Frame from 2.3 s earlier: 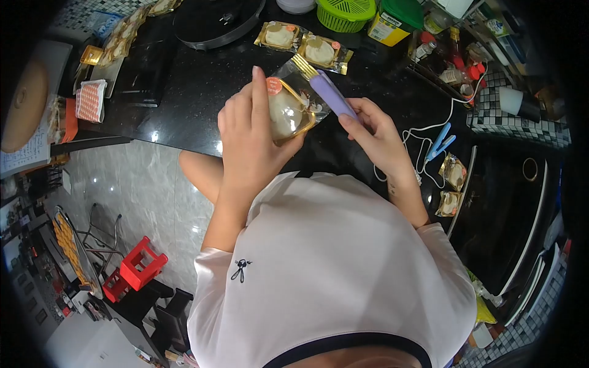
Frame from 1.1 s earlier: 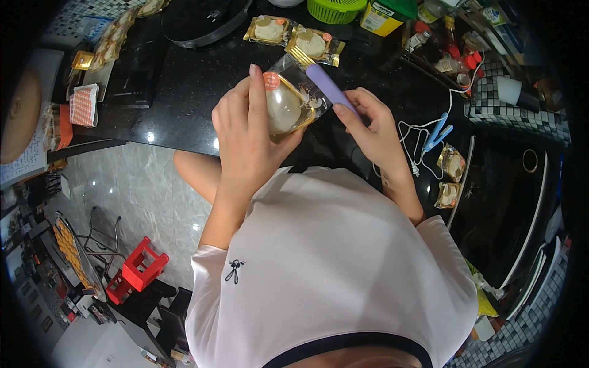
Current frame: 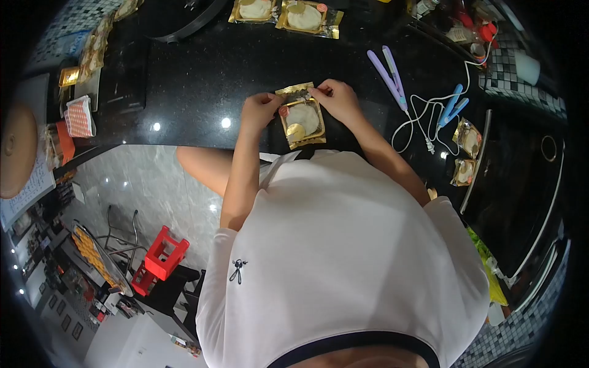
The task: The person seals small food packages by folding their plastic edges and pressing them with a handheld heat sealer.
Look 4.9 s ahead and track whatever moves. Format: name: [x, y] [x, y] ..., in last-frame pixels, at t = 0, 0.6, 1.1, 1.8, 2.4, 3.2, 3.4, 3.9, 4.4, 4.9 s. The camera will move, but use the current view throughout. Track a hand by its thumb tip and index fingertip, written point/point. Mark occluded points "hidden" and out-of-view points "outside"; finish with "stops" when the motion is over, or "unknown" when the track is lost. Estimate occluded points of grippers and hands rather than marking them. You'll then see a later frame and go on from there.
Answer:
gold-wrapped pastry package: [301, 117] [301, 110] [250, 77] [274, 79] [273, 76] [244, 56] [243, 46] [245, 35] stops
gold-wrapped pastry package: hidden hidden hidden hidden hidden hidden hidden [77, 66] [95, 60] [116, 65]
left hand: [283, 95]/[279, 102] [279, 95]/[281, 96] [239, 51]/[242, 51] [245, 64]/[248, 62] [245, 62]/[248, 60] [201, 54]/[192, 49] [214, 59]/[207, 67] [142, 66]/[143, 62] [94, 66]/[102, 66] [109, 75]/[118, 75]
right hand: [313, 92]/[320, 92] [314, 85]/[313, 85] [270, 62]/[270, 66] [285, 53]/[284, 52] [284, 50]/[283, 50] [274, 61]/[276, 59] [274, 46]/[274, 45] [214, 101]/[214, 99] [208, 101]/[207, 96] [206, 99]/[207, 96]

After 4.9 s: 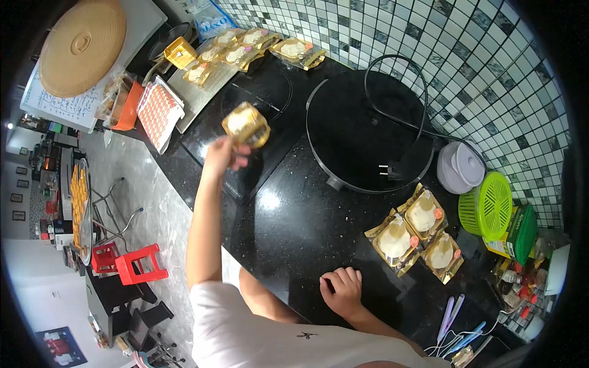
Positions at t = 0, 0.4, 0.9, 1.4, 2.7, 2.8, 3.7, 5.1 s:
gold-wrapped pastry package: [246, 125] [293, 185] [293, 185] [309, 229] [382, 315] [382, 316] [391, 326] [388, 341]
gold-wrapped pastry package: [296, 52] [297, 51] [266, 86] [262, 265] [344, 288] stops
left hand: [232, 134]/[241, 142] [299, 56]/[300, 68] [246, 87]/[252, 90] [252, 282]/[257, 277] [387, 311]/[384, 309] [387, 314]/[384, 312] [396, 333]/[395, 329] [391, 352]/[397, 346]
right hand: [324, 280]/[327, 279] [325, 281]/[327, 279] [324, 277]/[331, 270] [320, 275]/[319, 274] [411, 321]/[409, 317] [411, 321]/[409, 317] [419, 334]/[418, 330] [410, 351]/[411, 346]

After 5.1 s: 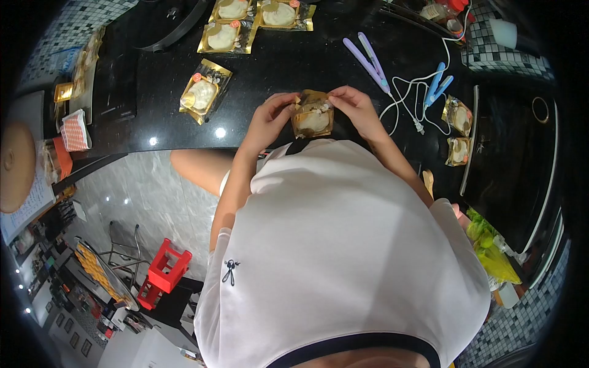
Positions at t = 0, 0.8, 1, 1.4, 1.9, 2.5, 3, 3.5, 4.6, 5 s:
gold-wrapped pastry package: [313, 116] [313, 117] [313, 118] [311, 118] [305, 106] [305, 102] [303, 92] stops
left hand: [293, 106]/[299, 99] [289, 108]/[290, 101] [294, 111]/[292, 104] [291, 111]/[290, 108] [283, 109]/[283, 106] [282, 95]/[285, 97] [280, 79]/[283, 83] stops
right hand: [332, 100]/[329, 96] [332, 101]/[329, 97] [331, 101]/[328, 97] [329, 103]/[326, 98] [328, 96]/[323, 92] [329, 91]/[324, 90] [324, 77]/[320, 74] [322, 80]/[320, 75] [322, 79]/[320, 76] [322, 77]/[322, 69]

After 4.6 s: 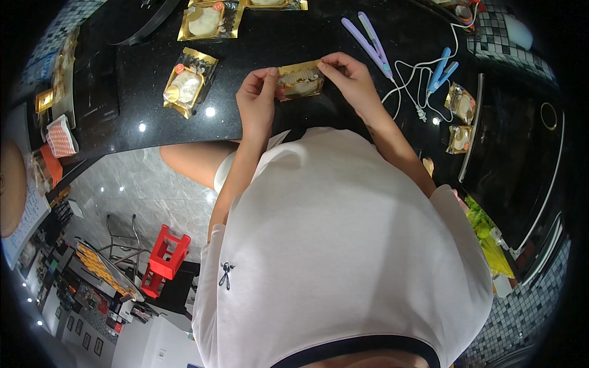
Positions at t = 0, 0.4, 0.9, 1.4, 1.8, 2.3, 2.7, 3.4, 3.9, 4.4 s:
purple handheld heat sealer: [370, 45] [370, 45] [367, 33] [341, 65] [345, 65] [330, 67] [330, 68] [331, 69] [344, 38] [333, 39]
gold-wrapped pastry package: [300, 81] [300, 80] [300, 80] [300, 81] [300, 81] [302, 82] [302, 84] [308, 84] [306, 74] [306, 67]
left hand: [275, 72]/[277, 72] [274, 70]/[277, 73] [274, 69]/[277, 72] [274, 70]/[277, 72] [275, 72]/[277, 73] [276, 74]/[279, 73] [277, 74]/[280, 73] [284, 72]/[285, 72] [281, 53]/[284, 55] [280, 40]/[283, 43]
right hand: [321, 67]/[318, 62] [321, 66]/[321, 55] [360, 46]/[370, 34] [347, 81]/[348, 53] [353, 74]/[351, 58] [341, 78]/[337, 58] [339, 77]/[337, 62] [342, 80]/[339, 63] [347, 47]/[344, 42] [339, 49]/[337, 42]

